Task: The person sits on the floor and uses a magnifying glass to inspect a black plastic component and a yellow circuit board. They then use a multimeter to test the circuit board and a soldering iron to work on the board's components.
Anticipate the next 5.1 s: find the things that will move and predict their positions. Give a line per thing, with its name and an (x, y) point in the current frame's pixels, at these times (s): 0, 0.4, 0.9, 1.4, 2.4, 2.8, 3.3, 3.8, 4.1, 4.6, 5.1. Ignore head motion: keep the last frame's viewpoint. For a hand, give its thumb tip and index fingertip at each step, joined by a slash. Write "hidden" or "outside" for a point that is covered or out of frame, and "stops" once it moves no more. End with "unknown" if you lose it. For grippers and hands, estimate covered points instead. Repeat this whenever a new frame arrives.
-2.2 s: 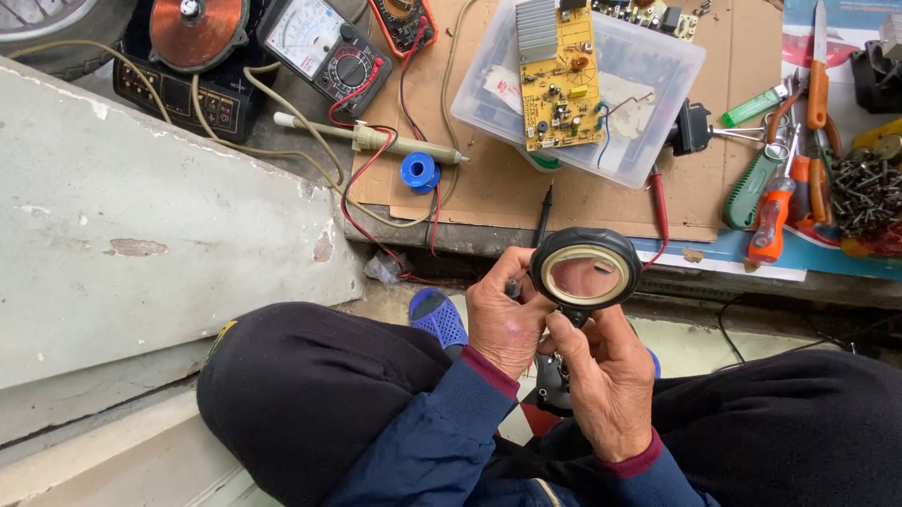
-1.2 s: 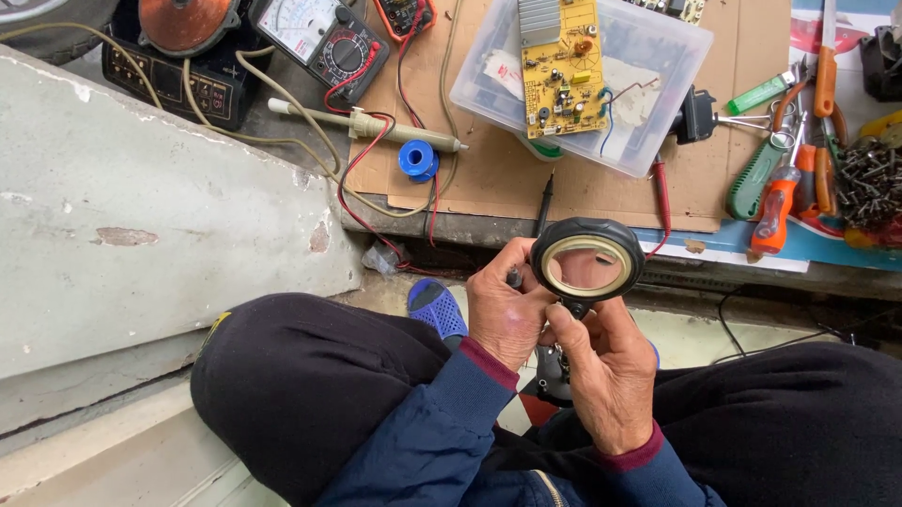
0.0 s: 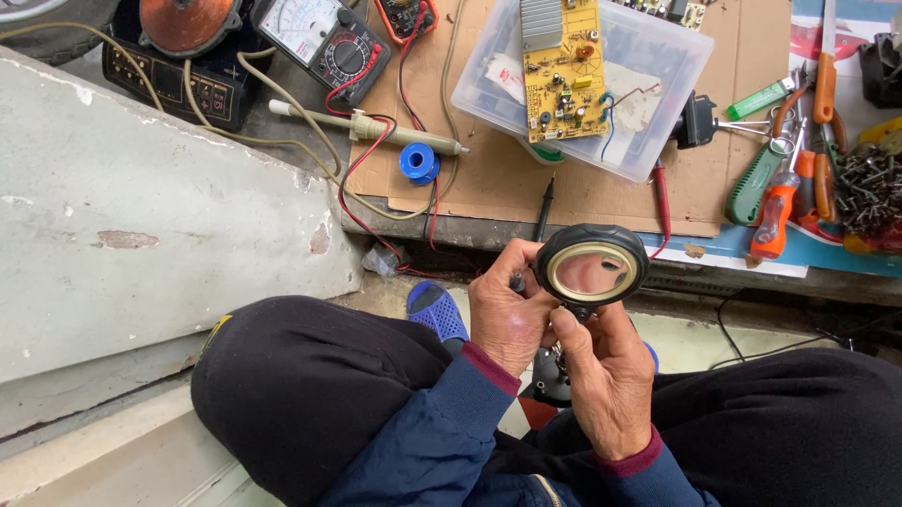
magnifying glass on a clip stand: (592, 269) (584, 260) (715, 242) outside outside outside outside outside outside outside outside
black and orange headlamp: (695, 121) (695, 121) (695, 121) (695, 121) (695, 121) (695, 121) (695, 121) (695, 121) (695, 121) (695, 121) (648, 133)
black multimeter probe: (517, 283) (514, 272) (574, 261) (616, 186) (599, 158) (600, 163) (482, 189) (506, 191) (522, 192) stops
left hand: (572, 291)/(556, 267) (557, 270)/(551, 251) (630, 245)/(626, 244) (679, 181)/(661, 191) (627, 152)/(619, 158) (626, 152)/(621, 151) (503, 179)/(486, 173) (559, 157)/(539, 142) (687, 241)/(677, 250) (723, 149)/(723, 136) (689, 144)/(679, 118)
right hand: (559, 323)/(565, 289) (560, 314)/(559, 285) (669, 290)/(652, 285) (874, 173)/(836, 175) outside outside outside outside outside outside outside

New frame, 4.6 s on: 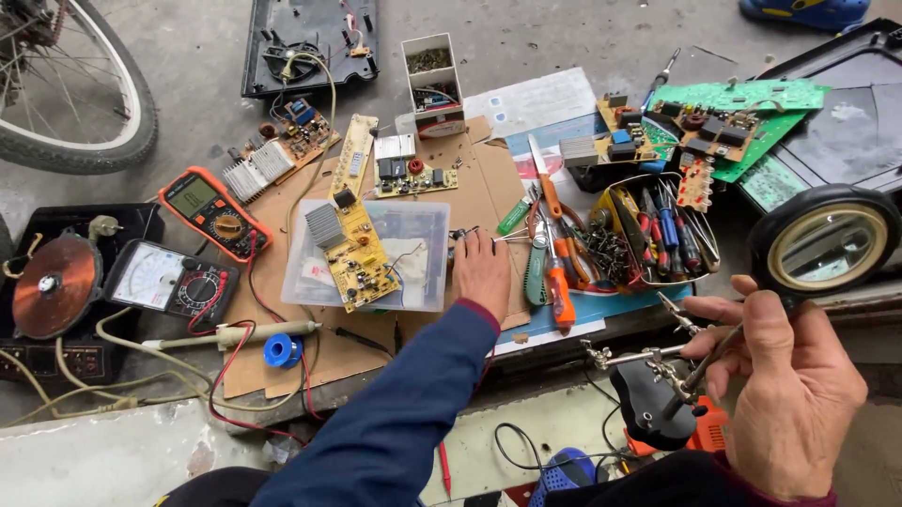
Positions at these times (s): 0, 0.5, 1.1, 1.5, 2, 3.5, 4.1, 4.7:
magnifying glass on a clip stand: (827, 244) (817, 256) (775, 236) (752, 238) (646, 252) (496, 311) (496, 320) (461, 297)
black and orange headlamp: (454, 245) (453, 252) (523, 295) (482, 425) (421, 477) (270, 352) (299, 274) (299, 251)
left hand: (498, 256)/(494, 246) (492, 248)/(477, 231) (512, 262)/(527, 266) (472, 373)/(501, 374) (418, 429)/(454, 406) (316, 370)/(301, 304) (348, 297)/(305, 247) (342, 291)/(305, 243)
right hand: (763, 296)/(744, 284) (764, 304)/(745, 296) (721, 285)/(705, 282) (713, 287)/(691, 284) (609, 303)/(600, 299) (477, 358)/(475, 338) (478, 366)/(472, 363) (445, 341)/(440, 338)

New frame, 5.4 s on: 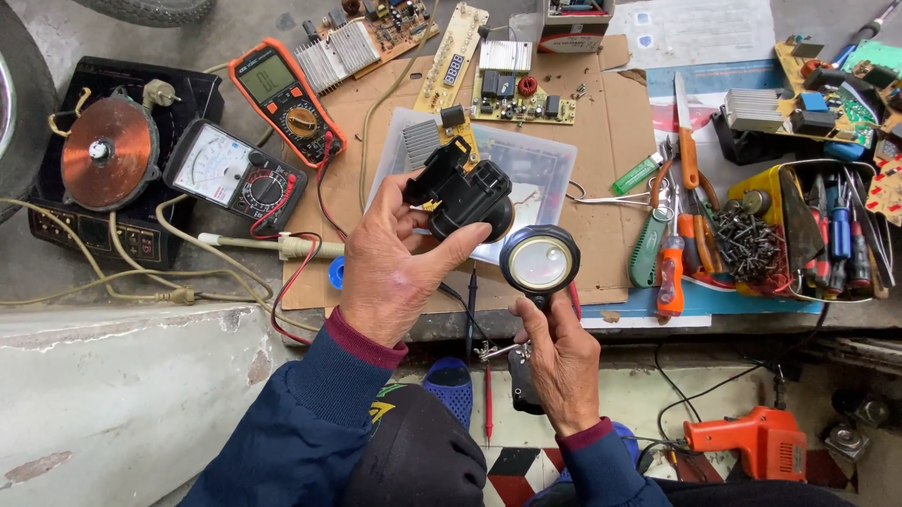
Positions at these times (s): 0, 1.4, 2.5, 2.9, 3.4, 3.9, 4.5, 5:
right hand: (520, 309)/(516, 306) (518, 308)/(516, 301) (515, 311)/(518, 285) (517, 313)/(521, 285) (513, 314)/(515, 301) stops

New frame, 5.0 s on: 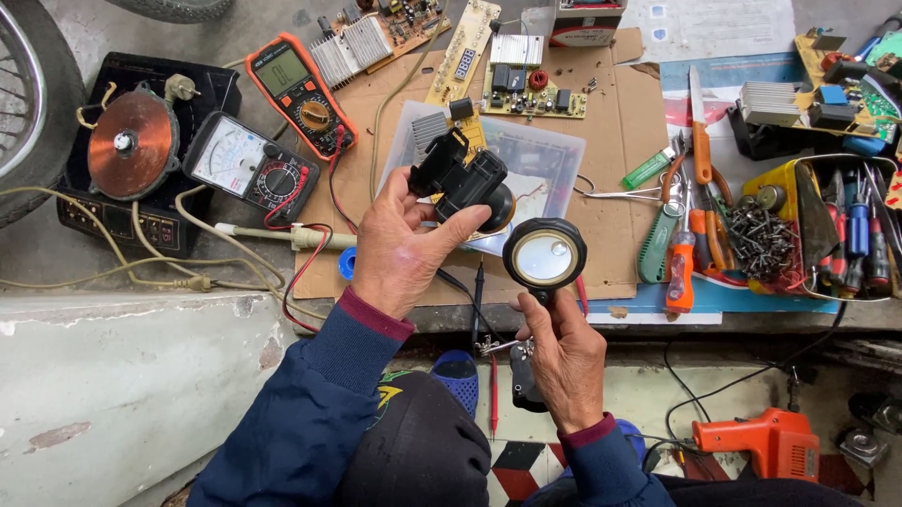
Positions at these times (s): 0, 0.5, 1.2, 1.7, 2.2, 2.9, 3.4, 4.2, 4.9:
magnifying glass on a clip stand: (544, 258) (541, 256) (542, 256) (540, 256) (540, 257) (542, 256) (541, 256) (541, 255) (652, 259)
black and orange headlamp: (462, 182) (461, 178) (460, 180) (460, 178) (462, 179) (461, 176) (457, 171) (452, 169) (447, 166)
right hand: (524, 304)/(525, 291) (520, 303)/(521, 296) (523, 304)/(525, 284) (521, 302)/(522, 289) (520, 303)/(520, 296) (524, 303)/(530, 272) (524, 302)/(523, 284) (523, 301)/(522, 286) (616, 304)/(608, 289)

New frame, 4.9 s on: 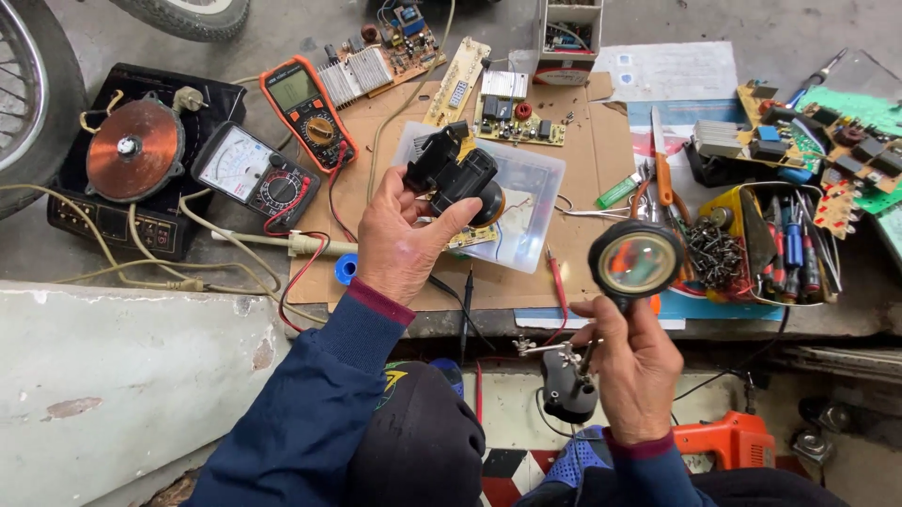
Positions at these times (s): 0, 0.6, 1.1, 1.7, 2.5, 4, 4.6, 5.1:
magnifying glass on a clip stand: (636, 262) (844, 62) (714, 68) (691, 94) stops
black and orange headlamp: (457, 175) (461, 207) (488, 257) (546, 272) (596, 285) stops
left hand: (472, 213)/(436, 175) (473, 249)/(433, 190) (501, 293)/(466, 233) (600, 274)/(607, 265) (543, 329)/(549, 344) (418, 256)/(436, 257) (405, 263)/(428, 265) (443, 265)/(442, 268)
right hand: (602, 306)/(594, 293) (744, 122)/(722, 129) (659, 106)/(660, 109) (736, 198)/(737, 166) (588, 209)/(589, 199) (478, 489)/(487, 480) (438, 453)/(449, 445) (454, 368)/(464, 362)

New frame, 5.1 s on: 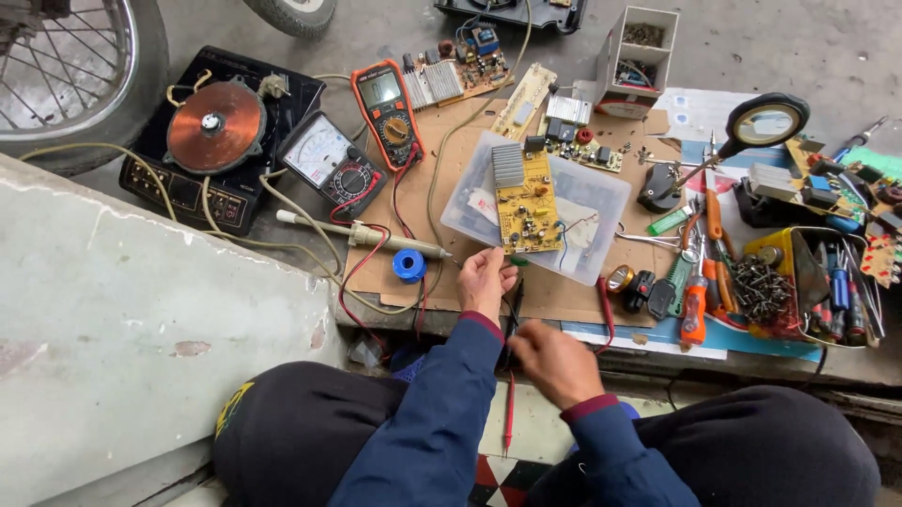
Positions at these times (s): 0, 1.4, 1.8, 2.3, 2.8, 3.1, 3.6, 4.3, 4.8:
magnifying glass on a clip stand: (767, 123) (767, 123) (767, 123) (827, 87) (786, 238) (714, 273) (617, 246) (500, 292) (494, 297)
left hand: (499, 249)/(493, 253) (515, 247)/(513, 251) (504, 257)/(523, 262) (493, 293)/(505, 290) (590, 324)/(619, 344) (609, 380)/(604, 369) (583, 372)/(568, 363) (482, 296)/(498, 286) (466, 299)/(479, 289)
right hand: (513, 345)/(518, 343) (708, 286)/(711, 262) (719, 183)/(744, 173) (744, 128)/(735, 133) (699, 307)/(671, 290) (663, 336)/(616, 339) (632, 309)/(581, 332) (530, 351)/(512, 378) (521, 380)/(499, 373)

